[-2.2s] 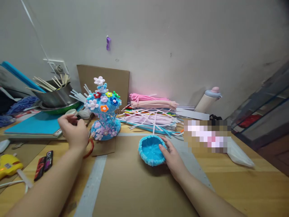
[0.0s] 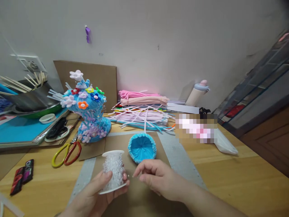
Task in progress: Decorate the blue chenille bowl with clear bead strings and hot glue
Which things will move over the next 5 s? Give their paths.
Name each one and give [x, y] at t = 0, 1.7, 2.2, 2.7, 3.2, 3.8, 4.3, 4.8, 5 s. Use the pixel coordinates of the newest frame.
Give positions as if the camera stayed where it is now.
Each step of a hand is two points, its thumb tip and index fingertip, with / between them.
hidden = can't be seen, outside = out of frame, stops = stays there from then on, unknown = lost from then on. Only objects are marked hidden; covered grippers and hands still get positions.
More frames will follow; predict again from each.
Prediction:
white spool of clear beads: [113, 172] [127, 188] [127, 188] [127, 188] [125, 179] [121, 189] [120, 183] outside outside
red and yellow scissors: [70, 149] [70, 149] [98, 167] [153, 202] [193, 175] [150, 209] [169, 204] [190, 169] [187, 169]
right hand: [138, 177]/[136, 179] [148, 164]/[147, 164] [155, 160]/[152, 161] outside/[137, 212] [189, 174]/[193, 179] outside/[135, 197] [146, 199]/[155, 196] [174, 169]/[178, 165] [171, 166]/[176, 163]

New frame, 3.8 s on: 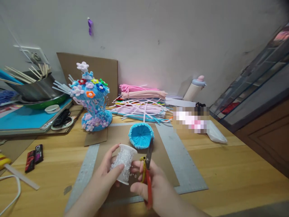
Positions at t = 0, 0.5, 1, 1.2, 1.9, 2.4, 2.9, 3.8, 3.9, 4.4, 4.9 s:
white spool of clear beads: [122, 164] [121, 161] [124, 188] [117, 184] [110, 152] [101, 153] stops
red and yellow scissors: [147, 169] [161, 165] [179, 144] [177, 145] [172, 149] [183, 163] [169, 173] [124, 195] [120, 198] [110, 201] [109, 201]
left hand: [123, 160]/[119, 145] [118, 169]/[122, 149] [111, 186]/[125, 171] [118, 196]/[117, 164] [114, 154]/[110, 143] [145, 164]/[145, 159] [126, 148]/[131, 147] [99, 184]/[98, 183] [95, 185]/[93, 188] [83, 184]/[80, 177] [88, 182]/[83, 178]
right hand: [130, 190]/[134, 169] [144, 167]/[151, 167] [167, 146]/[171, 143] [165, 145]/[169, 143] [163, 154]/[169, 151] [173, 167]/[175, 164] [159, 182]/[162, 177] [118, 213]/[135, 209] [114, 216]/[134, 211] [111, 209]/outside [111, 206]/outside

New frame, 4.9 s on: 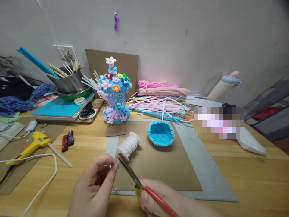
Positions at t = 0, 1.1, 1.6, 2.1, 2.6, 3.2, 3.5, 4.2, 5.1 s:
blue chenille bowl: [161, 133] [161, 133] [161, 133] [161, 133] [161, 133] [158, 134] [153, 137] [151, 119] [172, 86]
red and yellow scissors: [142, 188] [140, 181] [141, 180] [142, 180] [193, 167] [215, 179] stops
cut length of clear bead string: hidden hidden hidden hidden [131, 175] [149, 185] [154, 168] hidden hidden
left hand: [117, 168]/[112, 163] [126, 157]/[116, 151] [129, 158]/[119, 155] [131, 160]/[121, 158] [129, 163]/[123, 158] [151, 156]/[146, 149] [156, 145]/[156, 143] [164, 119]/[160, 121] [198, 84]/[178, 74]
right hand: [143, 193]/[147, 207] [130, 189]/[143, 196] [136, 188]/[145, 191] [133, 190]/[144, 194] [194, 176]/[192, 172] [162, 135]/[162, 131] [158, 144]/[160, 135] [163, 135]/[162, 114] [191, 103]/[192, 77]

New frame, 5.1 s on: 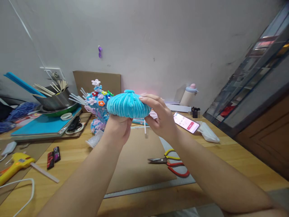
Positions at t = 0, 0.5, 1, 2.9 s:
blue chenille bowl: [129, 105] [129, 106] [128, 109] [69, 100]
cut length of clear bead string: hidden hidden [135, 129] [78, 121]
left hand: [139, 105]/[132, 99] [139, 105]/[133, 95] [132, 105]/[133, 101] [72, 98]/[74, 94]
right hand: [148, 113]/[139, 100] [148, 113]/[138, 101] [147, 114]/[134, 106] [112, 118]/[104, 108]

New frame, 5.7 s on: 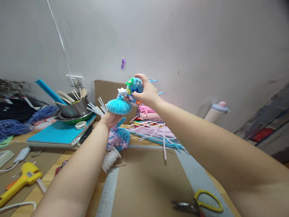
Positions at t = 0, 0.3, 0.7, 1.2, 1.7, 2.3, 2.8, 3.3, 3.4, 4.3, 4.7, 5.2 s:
blue chenille bowl: [119, 107] [120, 103] [122, 104] [118, 107] [113, 109] [121, 150] [172, 170] [184, 173] [184, 173] [184, 173] [184, 173] [172, 167]
cut length of clear bead string: hidden hidden hidden hidden hidden [125, 184] outside outside outside [164, 200] [178, 194] outside
flower-decorated blue chenille ornament: [132, 92] [132, 90] [133, 90] [132, 90] [132, 99] [119, 114] stops
right hand: [136, 94]/[134, 78] [136, 93]/[132, 76] [138, 93]/[133, 76] [137, 94]/[132, 77] [135, 96]/[139, 83] [163, 145]/[157, 120] [180, 167]/[173, 159] [184, 183]/[173, 175] [175, 211]/[158, 199] [162, 200]/[164, 201] [179, 184]/[175, 188] [193, 199]/[192, 208]

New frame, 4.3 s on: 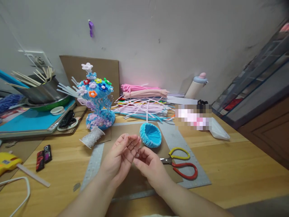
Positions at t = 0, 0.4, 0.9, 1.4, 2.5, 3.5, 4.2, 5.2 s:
blue chenille bowl: [150, 135] [150, 135] [150, 135] [151, 128] [155, 101] [135, 129] [136, 134] [136, 134]
cut length of clear bead string: [135, 158] [148, 151] [162, 178] hidden hidden [144, 148] [135, 149] [125, 181]
left hand: [129, 136]/[129, 137] [129, 136]/[131, 137] [147, 130]/[145, 128] [143, 136]/[145, 124] [143, 111]/[160, 92] [131, 126]/[131, 124] [128, 145]/[130, 146] [131, 152]/[129, 159]
right hand: [134, 158]/[137, 159] [150, 145]/[147, 149] [160, 153]/[159, 159] [152, 131]/[150, 133] [151, 106]/[155, 115] [140, 128]/[138, 132] [141, 150]/[132, 149] [176, 161]/[171, 159]

